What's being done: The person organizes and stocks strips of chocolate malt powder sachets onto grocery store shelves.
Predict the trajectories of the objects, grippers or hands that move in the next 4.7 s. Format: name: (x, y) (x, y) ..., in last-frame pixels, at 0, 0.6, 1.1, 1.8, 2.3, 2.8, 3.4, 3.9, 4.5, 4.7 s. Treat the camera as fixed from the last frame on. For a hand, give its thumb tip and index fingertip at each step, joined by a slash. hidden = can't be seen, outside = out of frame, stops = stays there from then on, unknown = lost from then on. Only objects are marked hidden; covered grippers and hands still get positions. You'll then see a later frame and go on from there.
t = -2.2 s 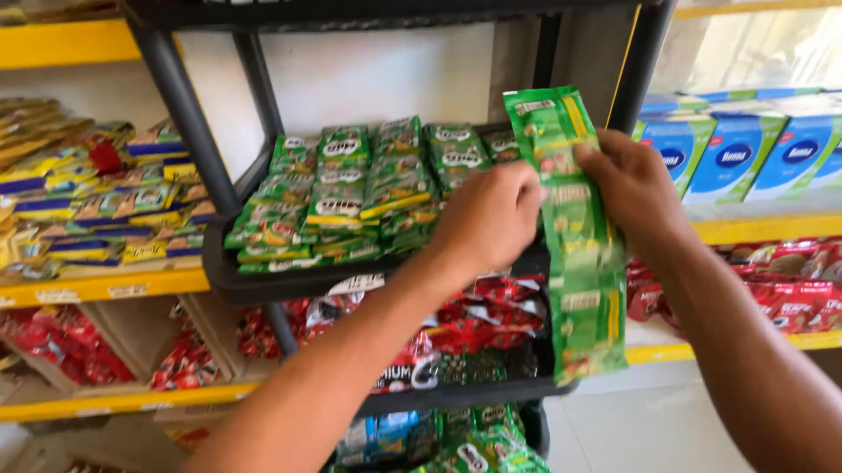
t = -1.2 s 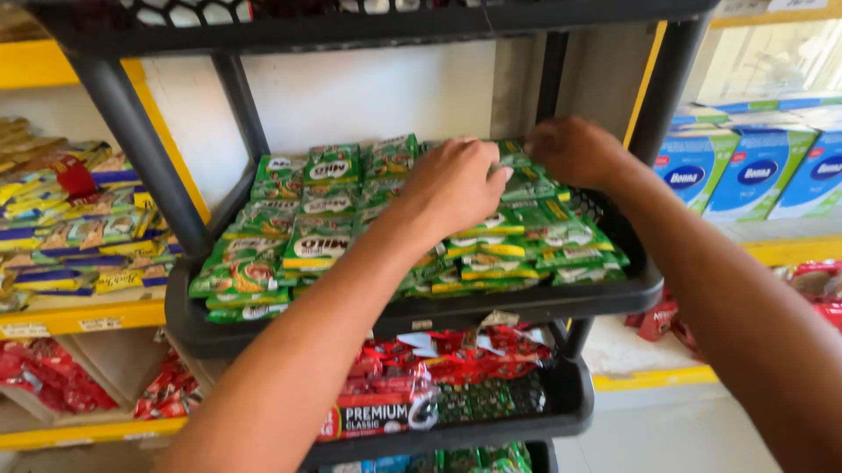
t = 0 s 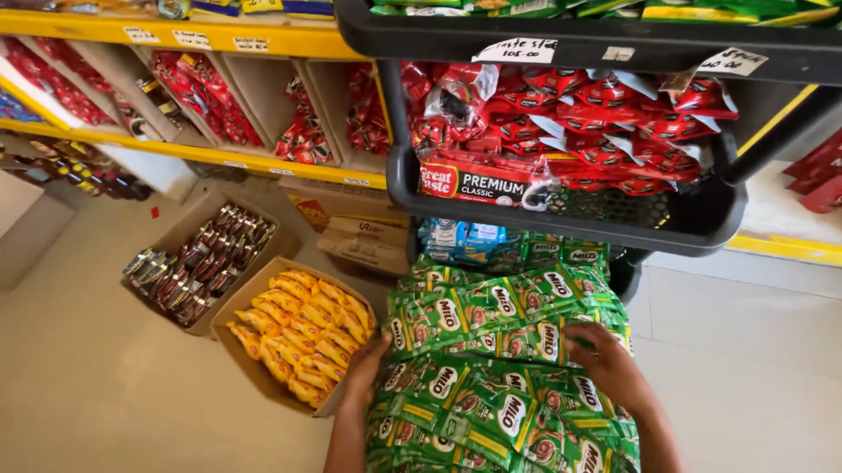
green Milo sachet strip: (493, 309) (470, 275) (475, 321) (535, 301) (615, 283) (673, 255) (584, 310) (622, 344) (682, 264) (733, 147)
left hand: (387, 339)/(392, 340) (380, 266)/(371, 257) (364, 357)/(354, 344) (534, 337)/(520, 272) (545, 346)/(540, 278) (544, 310)/(560, 194) (574, 315)/(689, 200) (610, 369)/(810, 244) (663, 323)/(686, 210) (706, 274)/(670, 119)
right hand: (569, 344)/(566, 329) (547, 324)/(555, 291) (631, 290)/(628, 292) (672, 289)/(667, 288) (747, 247)/(735, 232) outside/(839, 225) (673, 307)/(660, 284) (600, 369)/(582, 305) (674, 247)/(658, 224) (745, 101)/(716, 87)

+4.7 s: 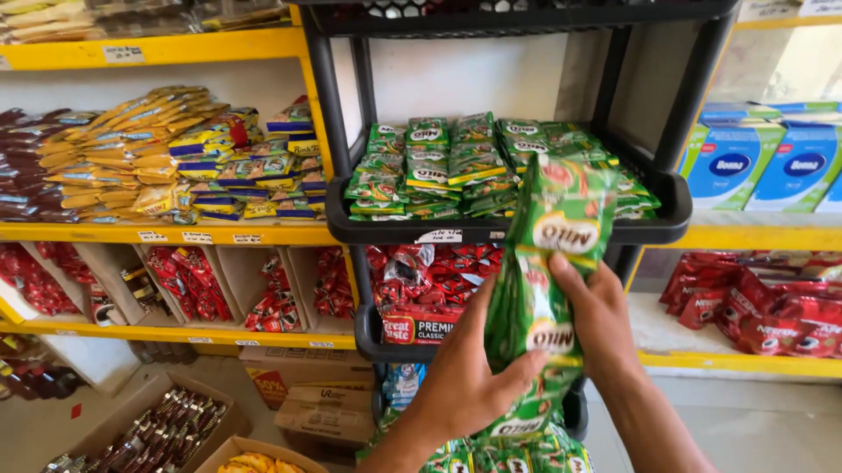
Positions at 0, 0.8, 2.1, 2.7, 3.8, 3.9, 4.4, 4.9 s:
green Milo sachet strip: (550, 289) (636, 178) (587, 139) (573, 139) (589, 147) (593, 149) (582, 125) (582, 125)
left hand: (549, 364)/(512, 276) (635, 247)/(604, 213) (601, 238)/(599, 219) (552, 326)/(551, 320) (515, 385)/(515, 379) (514, 389)/(515, 384) (523, 392)/(521, 383) (444, 464)/(434, 438)
right hand: (558, 263)/(546, 255) (630, 115)/(629, 134) (605, 124)/(604, 121) (556, 126)/(548, 119) (578, 125)/(575, 106) (574, 125)/(575, 107) (602, 131)/(598, 114) (568, 404)/(564, 390)

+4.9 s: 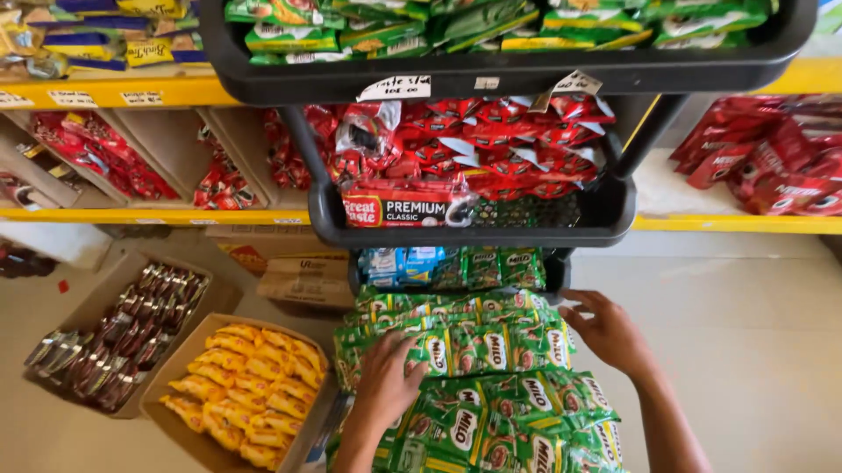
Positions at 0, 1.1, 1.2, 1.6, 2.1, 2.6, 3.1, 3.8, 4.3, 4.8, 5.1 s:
green Milo sachet strip: (467, 351) (458, 354) (456, 352) (447, 355) (456, 353) (456, 335) (486, 331) (490, 136) (652, 104) (605, 195) (515, 333)
left hand: (423, 368)/(412, 342) (333, 364)/(342, 361) (329, 367)/(334, 364) (314, 365)/(314, 360) (318, 356)/(324, 356) (291, 331)/(295, 337) (353, 355)/(346, 343) (501, 314)/(393, 226) (478, 306)/(399, 169) (403, 368)/(356, 134) (492, 339)/outside
right hand: (563, 312)/(560, 294) (563, 343)/(562, 346) (565, 341)/(562, 345) (586, 342)/(578, 344) (588, 336)/(576, 338) (614, 309)/(607, 312) (606, 256)/(604, 237) outside outside outside (634, 252)/(617, 235)

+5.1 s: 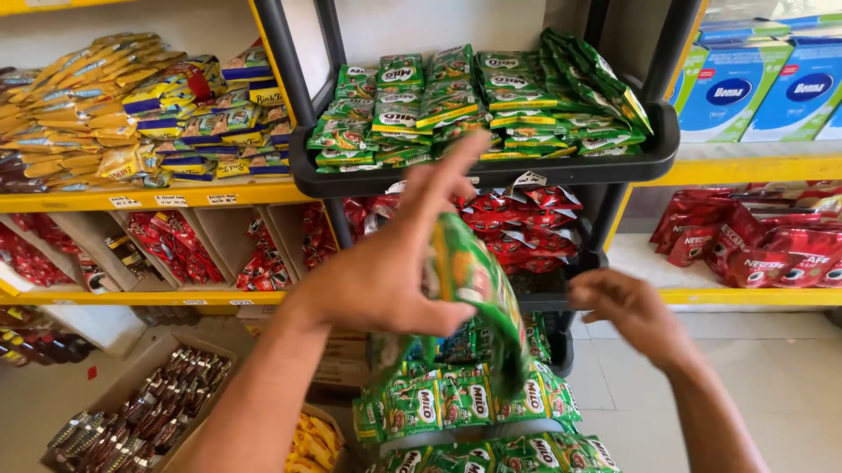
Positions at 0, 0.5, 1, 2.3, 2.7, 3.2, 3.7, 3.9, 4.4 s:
green Milo sachet strip: (467, 296) (510, 338) (572, 172) (564, 93) stops
green Milo sachet strip: (460, 401) (460, 401) (460, 401) (460, 401) (460, 401) (460, 401) (522, 377) (530, 375) (511, 373)
left hand: (463, 314)/(458, 141) (502, 362)/(559, 231) (574, 137)/(523, 83) (537, 74)/(522, 81) (575, 126)/(566, 126) (518, 384)/(513, 357) (515, 442)/(501, 380) (506, 445)/(495, 381) (423, 410)/(407, 383)
right hand: (588, 296)/(578, 285) (517, 366)/(499, 306) (584, 67)/(568, 68) (560, 56)/(556, 55) (590, 60)/(585, 55) (627, 327)/(618, 323) (585, 412)/(590, 413) (597, 406)/(593, 410) (603, 402)/(599, 403)

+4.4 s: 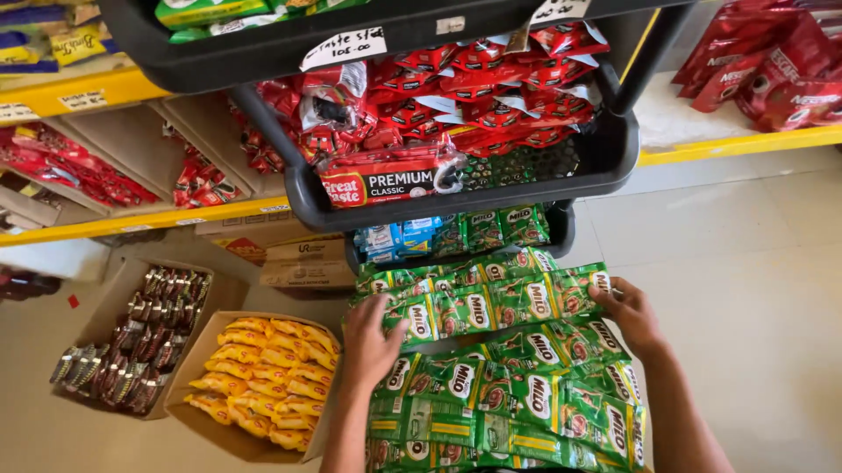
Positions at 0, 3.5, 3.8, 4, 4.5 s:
green Milo sachet strip: (487, 306) hidden (753, 328) hidden hidden

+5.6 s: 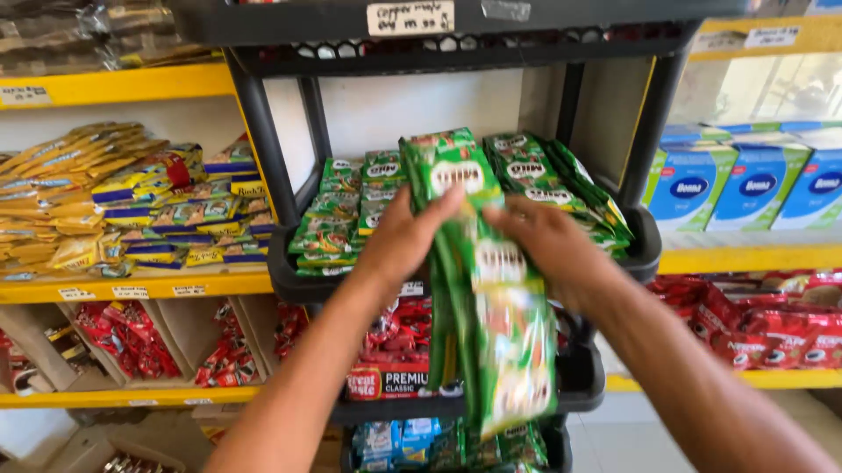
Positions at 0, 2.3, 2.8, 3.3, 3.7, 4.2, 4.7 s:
green Milo sachet strip: hidden (444, 471) (444, 471) (444, 471) outside outside outside
left hand: (456, 192)/(457, 189) outside outside/(464, 462) outside outside outside outside/(281, 464)

